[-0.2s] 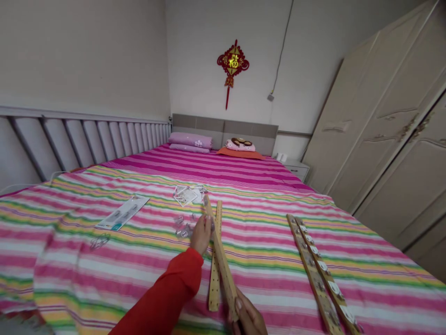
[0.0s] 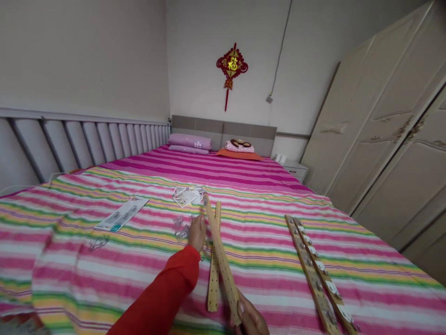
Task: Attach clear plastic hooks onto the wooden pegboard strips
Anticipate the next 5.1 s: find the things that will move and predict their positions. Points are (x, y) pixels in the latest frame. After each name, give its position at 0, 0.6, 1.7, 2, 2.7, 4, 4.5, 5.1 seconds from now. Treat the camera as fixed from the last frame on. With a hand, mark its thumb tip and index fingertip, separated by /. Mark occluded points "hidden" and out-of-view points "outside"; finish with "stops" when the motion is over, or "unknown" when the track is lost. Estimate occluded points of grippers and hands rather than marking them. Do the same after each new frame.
wooden pegboard strip: (218, 248) hidden (227, 242) stops
wooden pegboard strip: (307, 264) (307, 264) (307, 264) (310, 267) (226, 225) (214, 234) (218, 253) (243, 252)
left hand: (204, 216)/(207, 216) (202, 219)/(203, 215) (210, 266)/(213, 248) (204, 266)/(205, 252) (234, 254)/(223, 238) (205, 209)/(206, 216) (200, 198)/(203, 205) (203, 224)/(203, 216)

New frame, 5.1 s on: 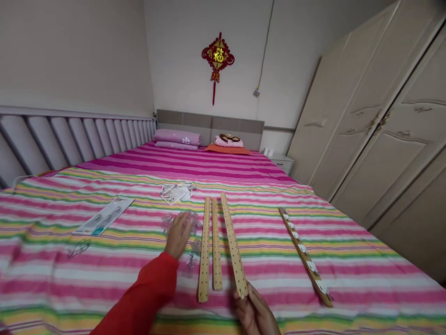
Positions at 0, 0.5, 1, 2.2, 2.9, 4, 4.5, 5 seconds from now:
wooden pegboard strip: (232, 244) (232, 246) (241, 252) stops
darker wooden pegboard strip: (302, 253) (302, 253) (305, 254) (204, 219) (200, 228) (202, 242) (217, 245) (232, 248)
left hand: (191, 220)/(192, 213) (195, 259)/(200, 246) (183, 251)/(185, 234) (209, 239)/(208, 233) (190, 210)/(192, 211) (184, 200)/(189, 207) unknown
right hand: (246, 289)/(241, 285) (244, 281)/(233, 284) (339, 300)/(327, 305) (209, 252)/(206, 245) (204, 248)/(202, 241) (217, 289)/(213, 274) unknown

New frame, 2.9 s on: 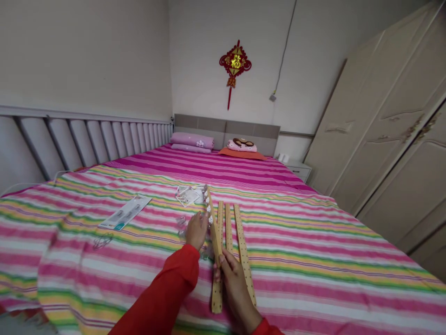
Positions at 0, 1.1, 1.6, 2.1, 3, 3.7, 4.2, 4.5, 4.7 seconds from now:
darker wooden pegboard strip: (214, 233) (217, 248) (232, 253) (249, 259) (258, 253) stops
left hand: (206, 214)/(206, 215) (200, 203)/(203, 211) unknown
right hand: (220, 255)/(217, 247) (233, 302)/(227, 284) unknown

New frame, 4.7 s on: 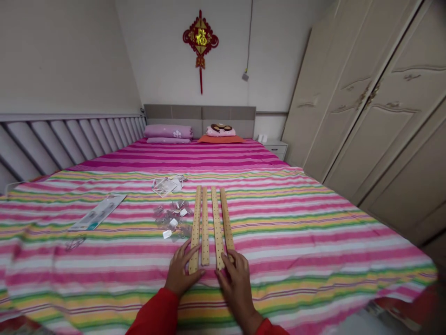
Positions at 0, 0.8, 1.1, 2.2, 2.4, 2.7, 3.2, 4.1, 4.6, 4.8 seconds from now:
small white plastic hook: (167, 234) (167, 234) (167, 234) (167, 233) (167, 233) (164, 235) (219, 259) (233, 250) stops
left hand: (201, 268)/(199, 245) (182, 334)/(194, 281) (104, 267)/(169, 265) (165, 237)/(164, 232) (167, 234)/(167, 232) (166, 236)/(163, 237) (213, 259)/(216, 250) (235, 244)/(232, 244) (230, 243)/(231, 244) (230, 243)/(231, 244)

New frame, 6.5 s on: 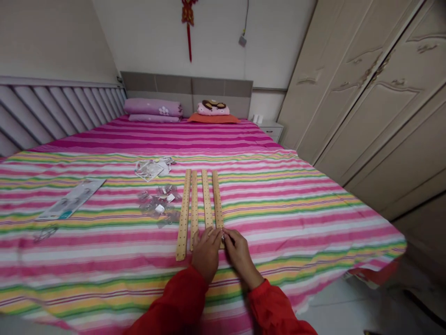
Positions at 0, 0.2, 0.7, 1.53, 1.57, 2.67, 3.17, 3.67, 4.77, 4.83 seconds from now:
small white plastic hook: (160, 208) (160, 208) (160, 208) (154, 205) (153, 205) (225, 225) (227, 216) (219, 216) stops
left hand: (215, 243)/(224, 232) (211, 240)/(218, 226) (161, 215)/(165, 213) (158, 204)/(156, 204) (157, 203)/(155, 203) (222, 234)/(225, 237) (221, 217)/(221, 209) (219, 214)/(217, 211) (214, 215)/(219, 214) (214, 215)/(219, 215)
right hand: (225, 233)/(220, 229) (225, 233)/(223, 225) (228, 232)/(226, 231) (229, 233)/(227, 232) (229, 233)/(227, 232) (228, 220)/(225, 225) (230, 212)/(228, 215) (222, 212)/(224, 215) stops

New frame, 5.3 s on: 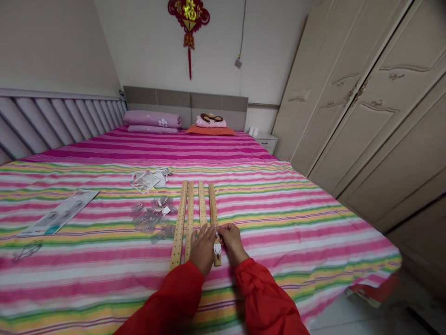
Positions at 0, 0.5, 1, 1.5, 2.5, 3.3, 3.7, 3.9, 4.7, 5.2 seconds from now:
darker wooden pegboard strip: (214, 219) (214, 219) (214, 219) (214, 219) (214, 219) (214, 219) (214, 219) (214, 219) (214, 223) (216, 242)
small white plastic hook: (166, 210) (166, 210) (165, 208) (160, 208) (213, 215) (214, 215) (214, 216) (215, 217) (214, 218) (217, 233)
left hand: (209, 243)/(219, 229) (210, 247)/(218, 231) (167, 209)/(168, 208) (162, 209)/(162, 212) (215, 214)/(212, 212) (210, 218)/(214, 216) (211, 217)/(215, 217) (212, 217)/(214, 218) (207, 223)/(213, 206) (211, 240)/(215, 223)
right hand: (216, 227)/(220, 229) (216, 226)/(220, 231) (219, 222)/(222, 232) (220, 222)/(223, 232) (216, 213)/(217, 213) (214, 213)/(218, 214) (214, 214)/(220, 215) (214, 215)/(220, 215) (215, 215)/(218, 219) (218, 231)/(220, 236)

